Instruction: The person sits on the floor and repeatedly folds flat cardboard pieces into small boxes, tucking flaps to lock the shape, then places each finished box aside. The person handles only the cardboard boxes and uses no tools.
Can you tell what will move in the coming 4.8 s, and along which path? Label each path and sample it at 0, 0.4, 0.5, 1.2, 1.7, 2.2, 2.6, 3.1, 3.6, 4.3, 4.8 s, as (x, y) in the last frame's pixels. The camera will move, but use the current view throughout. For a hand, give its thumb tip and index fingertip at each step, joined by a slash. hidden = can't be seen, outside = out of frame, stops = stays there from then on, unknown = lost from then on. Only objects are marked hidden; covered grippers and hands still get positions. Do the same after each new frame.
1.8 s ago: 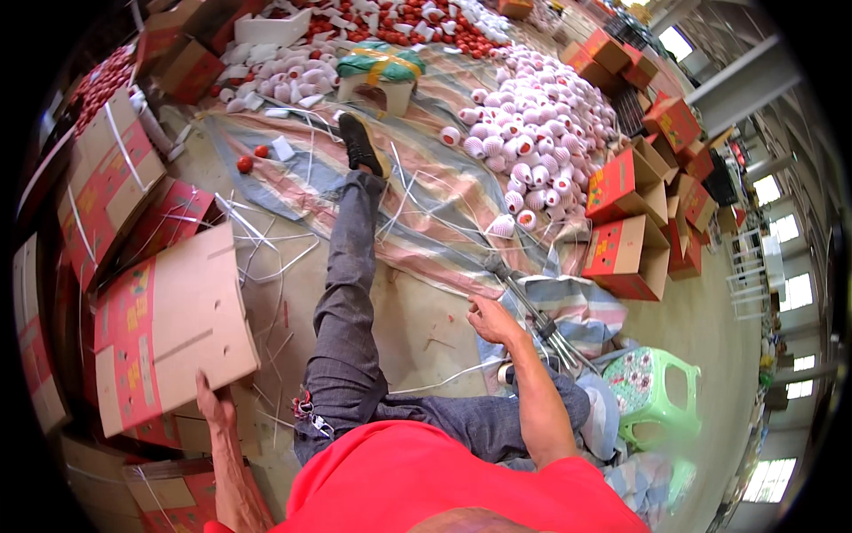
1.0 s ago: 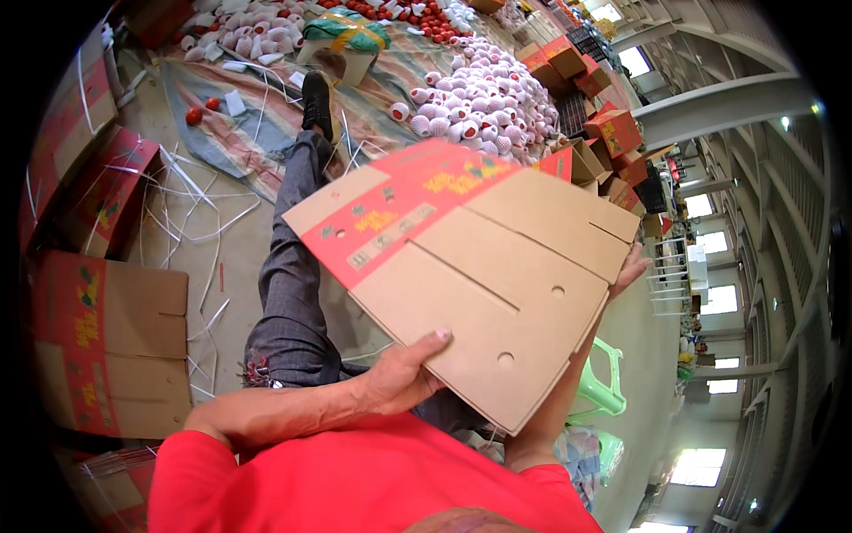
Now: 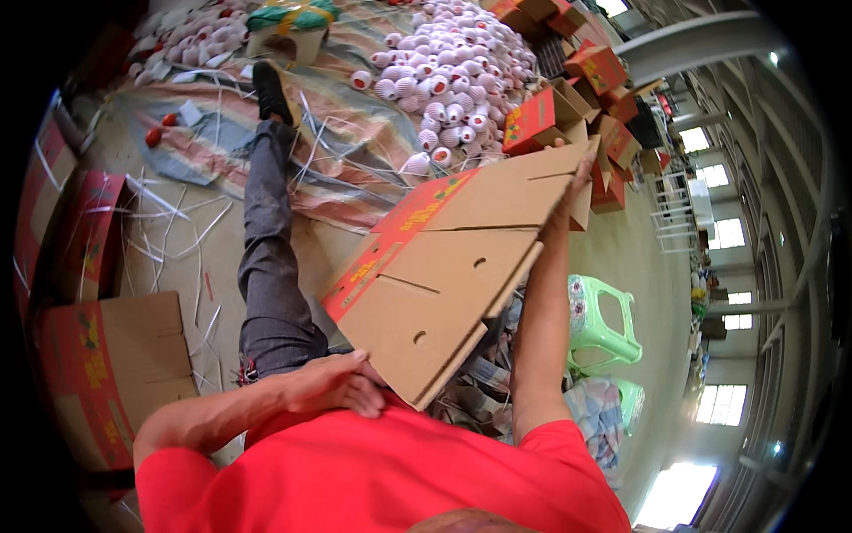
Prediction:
red and brown cardboard box: (446, 253) (472, 227) (469, 224) (507, 233) (493, 221) (449, 240) (404, 206) (398, 223) (395, 245) (398, 236) (369, 258)
left hand: (366, 352)/(382, 383) (485, 325)/(512, 280) (498, 329)/(530, 289) (512, 340)/(558, 314) (466, 336)/(483, 288) (415, 274)/(393, 233) (431, 211)/(407, 193) (389, 258)/(384, 247) (365, 261)/(374, 244) (396, 255)/(398, 223) (360, 263)/(362, 231)
right hand: (592, 161)/(568, 144) (600, 162)/(568, 139) (597, 162)/(567, 141) (584, 140)/(569, 129) (566, 154)/(560, 135) (533, 187)/(531, 130) (462, 152)/(466, 114) (399, 191)/(399, 187) (380, 211)/(378, 204) (444, 209)/(464, 185) (377, 239)/(394, 214)

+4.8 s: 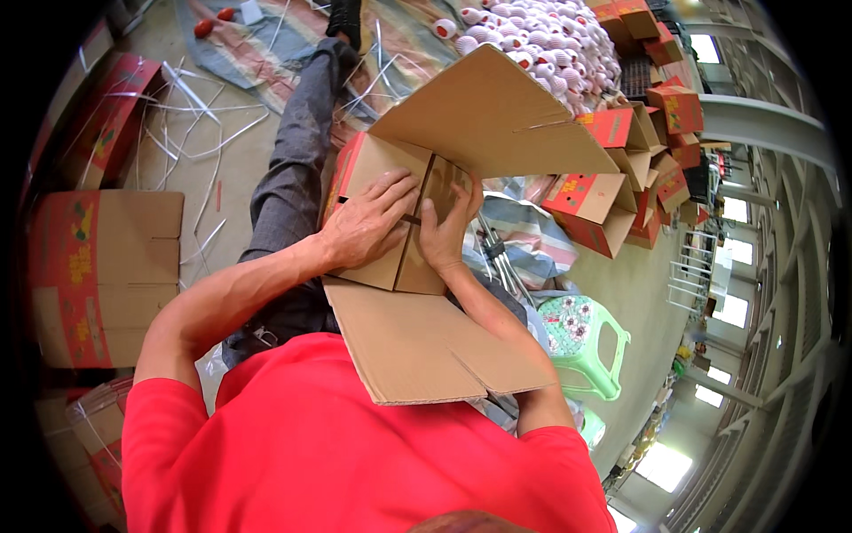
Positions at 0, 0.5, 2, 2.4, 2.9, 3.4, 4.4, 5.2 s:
red and brown cardboard box: (413, 224) (412, 223) (410, 264) (428, 267) (437, 261) (437, 251) (439, 253) (426, 242)
left hand: (402, 228)/(417, 192) (384, 235)/(411, 206) (332, 286)/(345, 251) (373, 267)/(387, 244) (406, 226)/(400, 221) (427, 251)/(413, 246) (433, 235)/(440, 174) (407, 239)/(394, 182)
right hand: (426, 202)/(455, 181) (426, 215)/(419, 196) (441, 304)/(444, 300) (452, 312)/(456, 306) (459, 300)/(463, 292) (468, 292)/(470, 274) (466, 280)/(468, 268) (450, 266)/(460, 255)

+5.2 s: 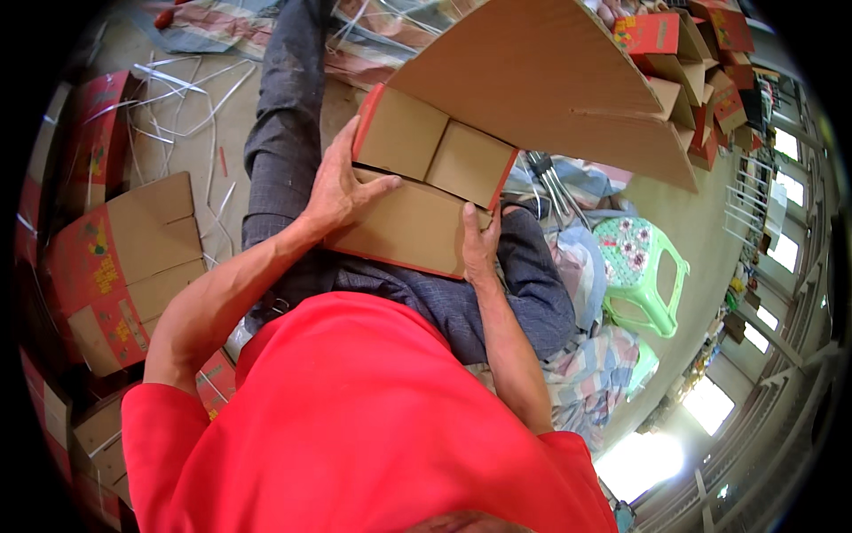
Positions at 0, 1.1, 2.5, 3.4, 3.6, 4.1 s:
red and brown cardboard box: (429, 177) (442, 178) (426, 181) (421, 191) (432, 189) (435, 196)
left hand: (396, 180)/(367, 111) (481, 160)/(481, 136) (490, 149)/(470, 140) (390, 36)/(444, 63) (378, 184)/(389, 130) (412, 263)/(436, 209)
right hand: (467, 204)/(482, 186) (473, 212)/(492, 187) (462, 208)/(477, 185) (459, 206)/(478, 181) (457, 211)/(466, 190) (462, 220)/(468, 200)

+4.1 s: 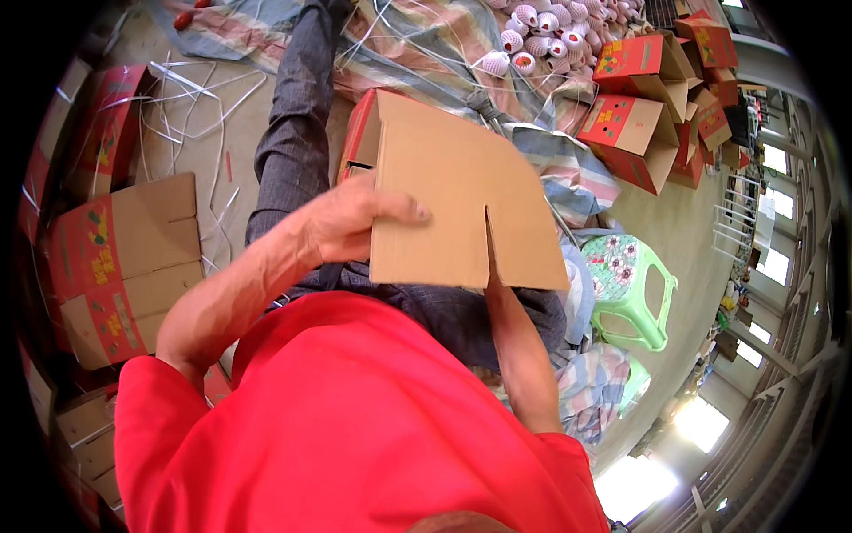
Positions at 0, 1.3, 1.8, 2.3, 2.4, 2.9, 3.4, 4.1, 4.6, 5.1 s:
red and brown cardboard box: (439, 184) (425, 171) (404, 174) (396, 183) (388, 186) (389, 191) (401, 197) (402, 217) (404, 222) (406, 212)
left hand: (427, 211)/(444, 179) (400, 129)/(405, 108) (375, 148)/(381, 119) (354, 174)/(357, 146) (351, 176)/(355, 149) (350, 182)/(368, 142) (359, 163)/(364, 121) (425, 161)/(427, 152) (430, 162)/(433, 153) (427, 151)/(433, 140)
right hand: (459, 217)/(465, 199) (463, 188)/(473, 174) (455, 187)/(467, 180) (453, 192)/(484, 174) (466, 176)/(518, 149) (462, 177)/(459, 134) (469, 182)/(473, 145) (467, 202)/(479, 169) (478, 211)/(487, 179) (451, 257)/(440, 232)

